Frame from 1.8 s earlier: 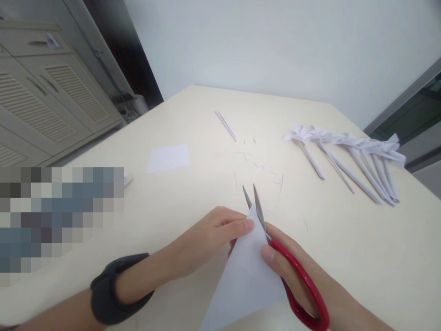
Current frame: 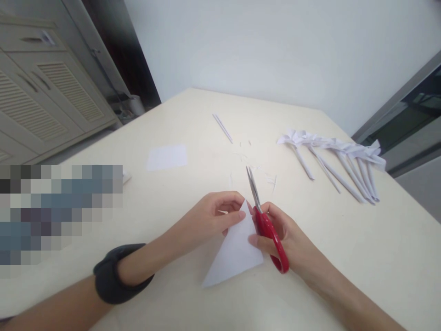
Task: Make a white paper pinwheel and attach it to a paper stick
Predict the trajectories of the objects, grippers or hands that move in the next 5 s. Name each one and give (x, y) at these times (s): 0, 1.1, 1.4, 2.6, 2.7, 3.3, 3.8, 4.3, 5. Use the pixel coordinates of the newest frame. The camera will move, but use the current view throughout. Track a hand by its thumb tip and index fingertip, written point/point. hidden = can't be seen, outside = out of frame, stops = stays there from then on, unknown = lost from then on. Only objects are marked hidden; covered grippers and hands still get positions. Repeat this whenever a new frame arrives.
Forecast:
red-handled scissors: (260, 212) (288, 190) (286, 194) (297, 194) (301, 193) (290, 211) (262, 233) stops
white paper triangle: (238, 250) (254, 227) (255, 223) (258, 218) (261, 215) (202, 178) (204, 175) (205, 179) (207, 181)
left hand: (249, 212)/(247, 219) (258, 219)/(251, 229) (259, 223)/(248, 233) (269, 271)/(266, 283) (268, 265)/(262, 279) (243, 205)/(244, 222) (239, 202)/(240, 221) (245, 207)/(247, 227) (247, 209)/(249, 228)
right hand: (250, 241)/(262, 228) (275, 211)/(280, 210) (273, 214)/(275, 210) (280, 210)/(290, 215) (283, 208)/(292, 214) (288, 213)/(280, 237) (258, 246)/(261, 256) (256, 240)/(256, 252) (256, 241)/(260, 259)

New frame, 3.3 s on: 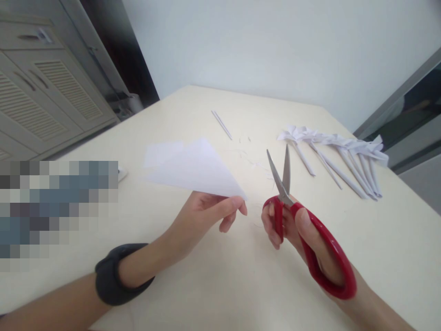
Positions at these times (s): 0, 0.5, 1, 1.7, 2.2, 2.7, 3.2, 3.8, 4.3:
red-handled scissors: (290, 205) (261, 227) stops
white paper triangle: (198, 172) (201, 170) (203, 173) (204, 176) (205, 176) (211, 180) (212, 180) (211, 187) (212, 188)
left hand: (241, 199)/(242, 217) (238, 197)/(239, 216) (244, 202)/(246, 222) (245, 204)/(248, 223) (245, 203)/(247, 222) (248, 206)/(250, 228) (246, 204)/(244, 228) (244, 205)/(229, 234) (245, 204)/(232, 234)
right hand: (287, 207)/(280, 232) (257, 240)/(260, 251) (255, 235)/(255, 247) (255, 236)/(259, 254) (250, 231)/(260, 249) (252, 233)/(261, 255) (249, 233)/(258, 255) (249, 235)/(269, 253) (248, 237)/(263, 258)

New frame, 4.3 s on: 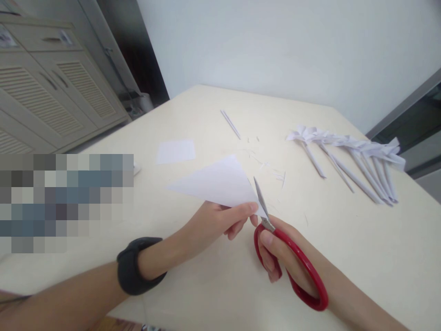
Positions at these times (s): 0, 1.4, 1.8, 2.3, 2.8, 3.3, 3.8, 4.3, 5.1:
white paper triangle: (223, 186) (235, 200) (229, 193) (229, 194) stops
left hand: (255, 203)/(241, 232) (263, 230)/(240, 256) (260, 216)/(236, 242) (260, 214)/(236, 242) (261, 215)/(236, 243) stops
right hand: (257, 236)/(272, 258) (260, 232)/(278, 251) (260, 238)/(275, 254) (258, 238)/(273, 250) (258, 238)/(267, 250) (256, 238)/(273, 249) (254, 240)/(271, 251) (256, 242)/(273, 255) (252, 239)/(267, 254)

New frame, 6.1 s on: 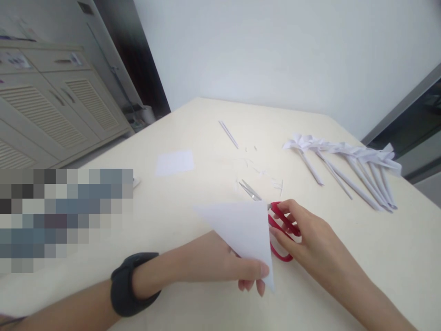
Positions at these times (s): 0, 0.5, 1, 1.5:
red-handled scissors: (267, 207) (287, 200) (290, 212) (295, 207)
white paper triangle: (245, 232) (247, 244) (244, 237) (251, 206)
left hand: (268, 270)/(260, 297) (259, 292)/(252, 310) (273, 251)/(275, 267) (262, 226)/(252, 238)
right hand: (276, 227)/(274, 219) (279, 221)/(280, 215) (272, 235)/(285, 226) (279, 232)/(289, 226)

